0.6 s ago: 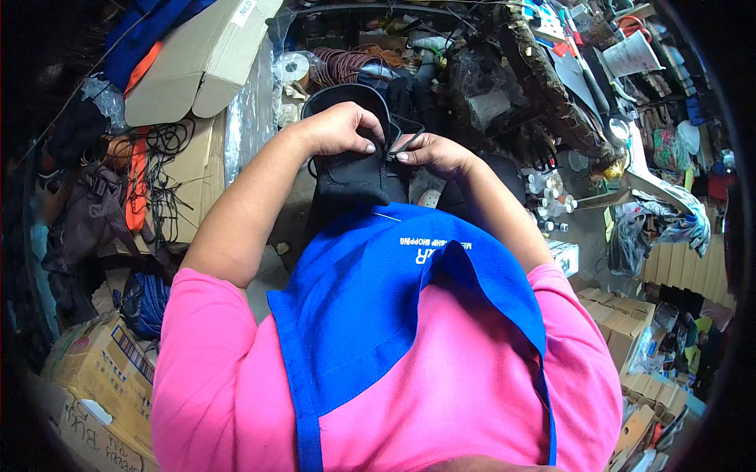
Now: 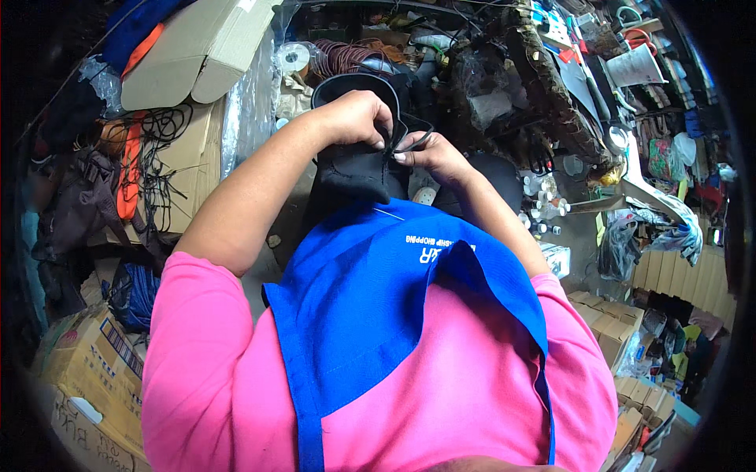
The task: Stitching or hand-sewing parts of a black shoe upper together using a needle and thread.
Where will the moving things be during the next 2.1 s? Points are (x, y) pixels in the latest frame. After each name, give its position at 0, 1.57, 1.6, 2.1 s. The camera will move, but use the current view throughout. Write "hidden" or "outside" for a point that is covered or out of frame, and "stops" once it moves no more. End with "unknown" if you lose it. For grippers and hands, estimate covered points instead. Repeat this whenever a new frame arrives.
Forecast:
black cord thread: (415, 136) (403, 142) stops

